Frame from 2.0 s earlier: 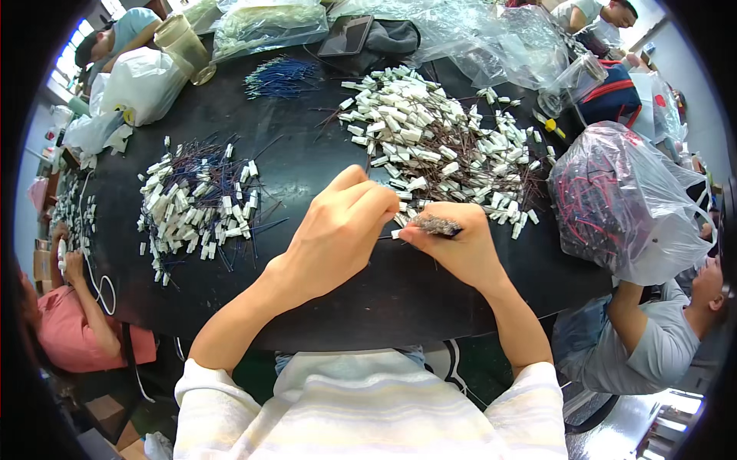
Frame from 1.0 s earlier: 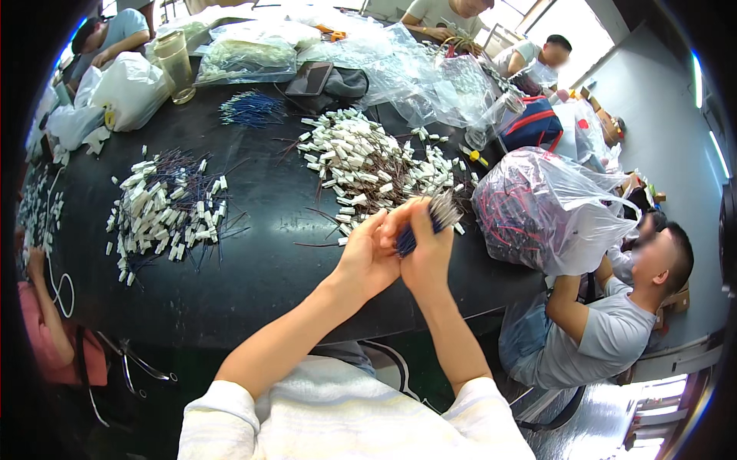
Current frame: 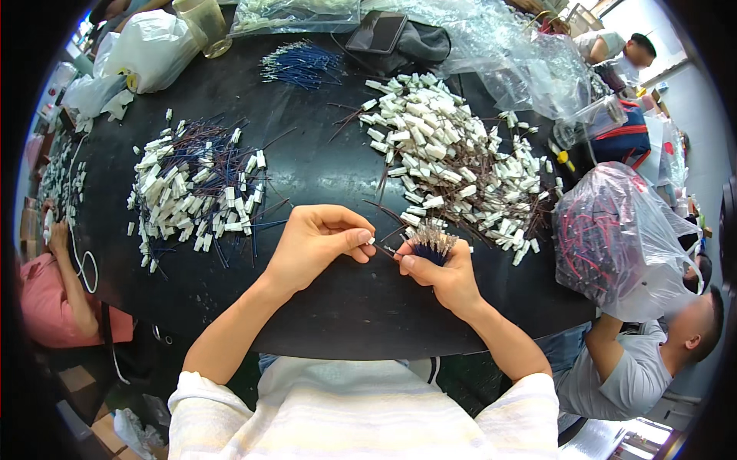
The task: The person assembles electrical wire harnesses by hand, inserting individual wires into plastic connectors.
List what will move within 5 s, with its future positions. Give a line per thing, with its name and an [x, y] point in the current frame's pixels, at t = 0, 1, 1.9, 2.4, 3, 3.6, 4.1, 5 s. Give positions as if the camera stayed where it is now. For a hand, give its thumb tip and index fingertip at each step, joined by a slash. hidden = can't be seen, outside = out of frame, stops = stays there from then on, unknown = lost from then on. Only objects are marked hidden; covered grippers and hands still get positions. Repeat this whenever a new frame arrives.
bundle of blue wires: [430, 246] [429, 252] [428, 261] [431, 264] [439, 250] [440, 249] [438, 255] [440, 248]
white connector with brown wire: [371, 242] [372, 249] [378, 256] [388, 264] [385, 257] [384, 258] [382, 267] [383, 279]
white connector with brown wire: hidden hidden hidden [410, 235] [410, 218] [383, 242] [390, 258] [387, 265]
left hand: [368, 233]/[372, 228] [366, 243]/[366, 241] [373, 257]/[372, 255] [381, 267]/[383, 266] [395, 227]/[403, 214] [375, 248]/[379, 236] [380, 259]/[389, 248] [367, 221]/[376, 204]
right hand: [406, 256]/[402, 253] [398, 260]/[403, 262] [399, 265]/[402, 263] [400, 272]/[402, 267] [418, 257]/[407, 255] [410, 259]/[413, 257] [406, 263]/[408, 261] [412, 264]/[408, 260]

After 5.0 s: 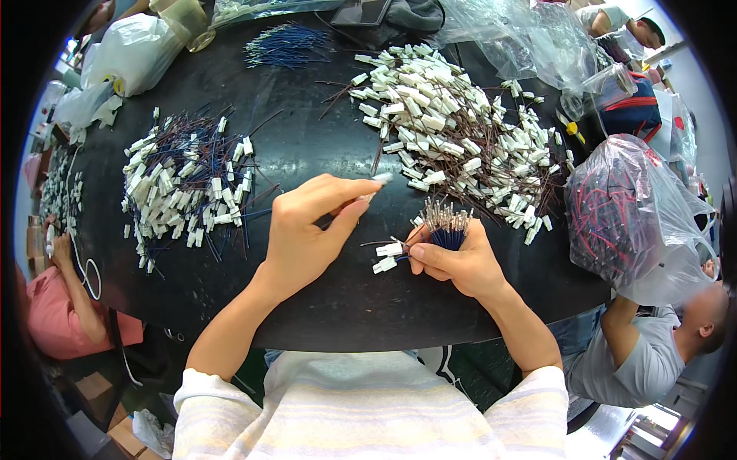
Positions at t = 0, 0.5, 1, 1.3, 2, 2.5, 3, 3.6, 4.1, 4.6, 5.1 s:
bundle of blue wires: [446, 229] [439, 237] [426, 240] [427, 239] [446, 222] [438, 229] [451, 220] [499, 213] [485, 262] [422, 228] [423, 236]
white connector with brown wire: [389, 250] [384, 248] [376, 254] [375, 253] [384, 247] [380, 233] hidden hidden hidden hidden hidden
white connector with brown wire: [379, 181] [363, 218] [369, 235] [372, 234] [388, 234] [381, 230] hidden hidden hidden hidden hidden
white connector with brown wire: hidden hidden hidden hidden hidden hidden hidden [413, 243] [387, 235] [358, 227] [354, 233]
left hand: [364, 203]/[372, 183] [359, 206]/[355, 210] [373, 212]/[357, 229] [374, 214]/[360, 230] [382, 226]/[378, 230] [396, 237]/[393, 218] [196, 167]/[196, 143] [444, 290]/[435, 283] [410, 250]/[416, 242] [356, 209]/[356, 218] [349, 213]/[350, 224]
right hand: [416, 247]/[412, 243] [404, 251]/[407, 246] [397, 252]/[402, 245] [395, 255]/[399, 247] [409, 239]/[409, 240] [402, 241]/[404, 239] [427, 219]/[406, 228] [488, 195]/[466, 203] [464, 252]/[448, 258] [386, 233]/[388, 233] [381, 254]/[392, 247]

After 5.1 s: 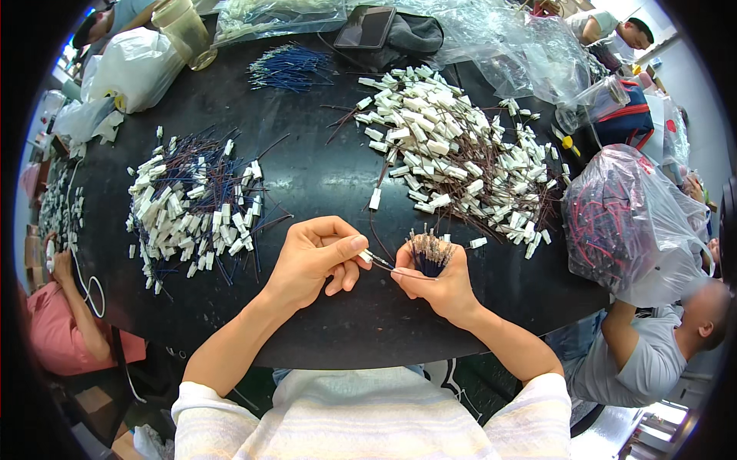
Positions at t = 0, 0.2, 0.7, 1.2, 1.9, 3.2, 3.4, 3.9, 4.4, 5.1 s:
bundle of blue wires: [430, 256] [427, 261] [422, 262] [421, 247] [420, 254] [423, 243] [419, 248] [415, 248] [417, 253] [425, 244]
white connector with brown wire: [365, 256] [367, 259] [375, 270] [372, 256] [365, 266] [374, 246] [366, 255] [366, 259] stops
white connector with brown wire: [375, 199] [375, 199] [375, 199] [359, 208] [364, 241] [373, 241] [368, 250] stops
white connector with brown wire: hidden hidden hidden hidden hidden [355, 212] [361, 236] [362, 248] [376, 260] [369, 244]
white connector with brown wire: hidden hidden hidden hidden hidden [391, 190] [391, 190] [391, 190] [391, 190] [358, 230]
left hand: [359, 237]/[359, 247] [361, 239]/[361, 252] [377, 257]/[368, 270] [361, 220]/[355, 203] [358, 229]/[359, 227] [350, 218]/[348, 208] [359, 242]/[359, 227] [359, 254]/[362, 240] [362, 256]/[369, 249] [346, 234]/[350, 222]
right hand: [390, 275]/[400, 268] [390, 278]/[399, 274] [387, 277]/[393, 275] [402, 255]/[400, 256] [390, 263]/[392, 266] [396, 253]/[397, 260] [391, 260]/[393, 261] [387, 262]/[391, 262] [386, 264]/[387, 263] [394, 253]/[394, 258]

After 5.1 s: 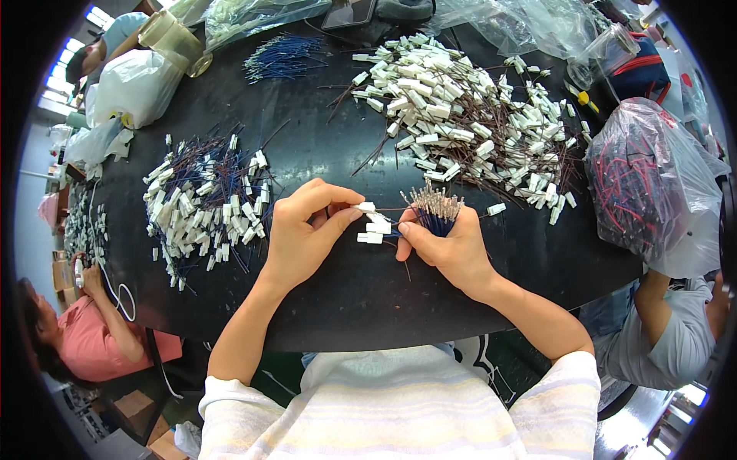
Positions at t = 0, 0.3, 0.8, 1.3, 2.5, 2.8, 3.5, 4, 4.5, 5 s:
bundle of blue wires: [436, 215] [437, 214] [433, 215] [432, 215] [425, 223] [433, 218] [424, 218] [423, 221] [423, 221] [430, 217]
white connector with brown wire: [370, 238] [371, 238] [375, 239] [373, 236] [374, 264] [380, 263] [375, 267] [377, 275] [377, 277] [372, 256]
white connector with brown wire: [378, 229] [378, 229] [376, 225] [375, 221] [369, 252] [376, 252] [367, 258] [367, 270] [368, 271] [367, 244]
white connector with brown wire: [365, 207] [368, 212] [372, 214] [377, 208] [379, 210] [380, 210] [377, 225] [372, 236] stops
left hand: [354, 212]/[357, 199] [349, 216]/[354, 203] [362, 226]/[369, 215] [363, 190]/[370, 174] [367, 199]/[366, 203] [373, 212]/[370, 218] [369, 113]/[375, 100] [362, 207]/[366, 195] [367, 213]/[374, 204] [366, 217]/[375, 206]
right hand: [405, 227]/[405, 232] [405, 225]/[404, 228] [399, 229]/[402, 229] [406, 225]/[399, 227] [398, 246]/[399, 240] [406, 232]/[405, 232] [407, 227]/[397, 232] [400, 234]/[394, 241] stops

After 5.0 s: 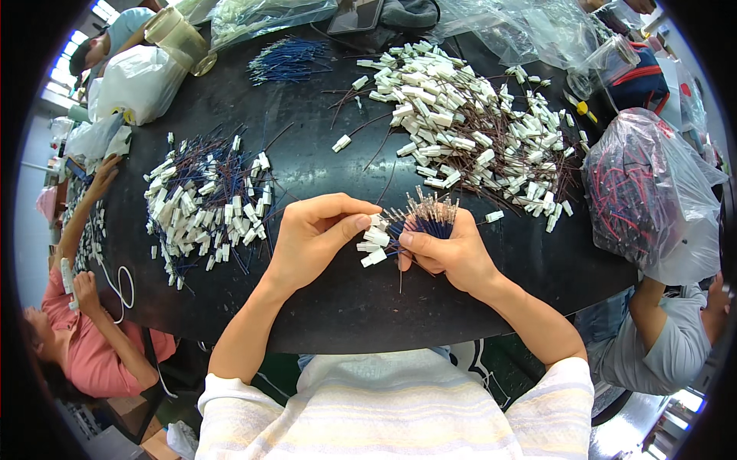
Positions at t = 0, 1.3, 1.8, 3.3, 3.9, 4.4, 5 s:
white connector with brown wire: [373, 259] [378, 247] [376, 256] [377, 279] [375, 277] [369, 270] [370, 281]
white connector with brown wire: [368, 247] hidden [374, 241] [369, 265] [372, 261] [366, 255] [367, 265]
white connector with brown wire: [375, 221] [389, 209] [385, 214] hidden hidden hidden hidden
white connector with brown wire: hidden hidden hidden [365, 216] [382, 236] [376, 225] [371, 234]
white connector with brown wire: [341, 144] [341, 144] [341, 144] [341, 144] [341, 144] [344, 162] [367, 219]
left hand: [368, 220]/[377, 210] [364, 230]/[372, 216] [365, 230]/[373, 216] [361, 221]/[367, 207] [373, 239]/[381, 226] [339, 167]/[337, 161] [353, 222]/[356, 209]

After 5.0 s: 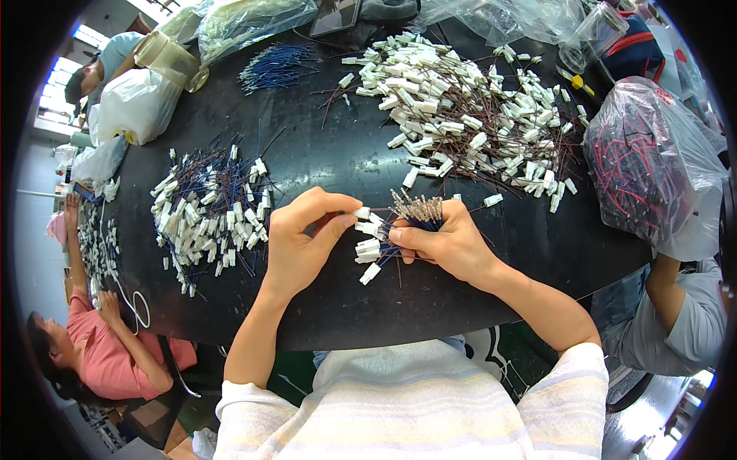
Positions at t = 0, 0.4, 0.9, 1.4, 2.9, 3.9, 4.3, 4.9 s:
bundle of blue wires: [420, 216] [419, 221] [431, 221] [479, 185] [436, 222] stops
white connector with brown wire: [362, 213] [381, 230] hidden hidden hidden hidden hidden hidden
white connector with brown wire: [410, 177] [410, 177] [410, 177] [410, 177] [380, 238] [382, 234] [379, 242] [382, 250]
white connector with brown wire: hidden hidden hidden hidden hidden [375, 212] [379, 219] [392, 234]
left hand: [350, 217]/[352, 204] [368, 233]/[373, 222] [392, 248]/[405, 198] [188, 204]/[170, 146] [377, 241]/[383, 229] [369, 213]/[371, 208] [373, 222]/[377, 211] [384, 237]/[386, 227]
right hand: [394, 234]/[396, 240] [392, 237]/[396, 248] [394, 240]/[395, 244] [471, 181]/[448, 175] [406, 244]/[407, 240] [412, 230]/[418, 227] [406, 236]/[413, 235] [409, 235]/[413, 234]

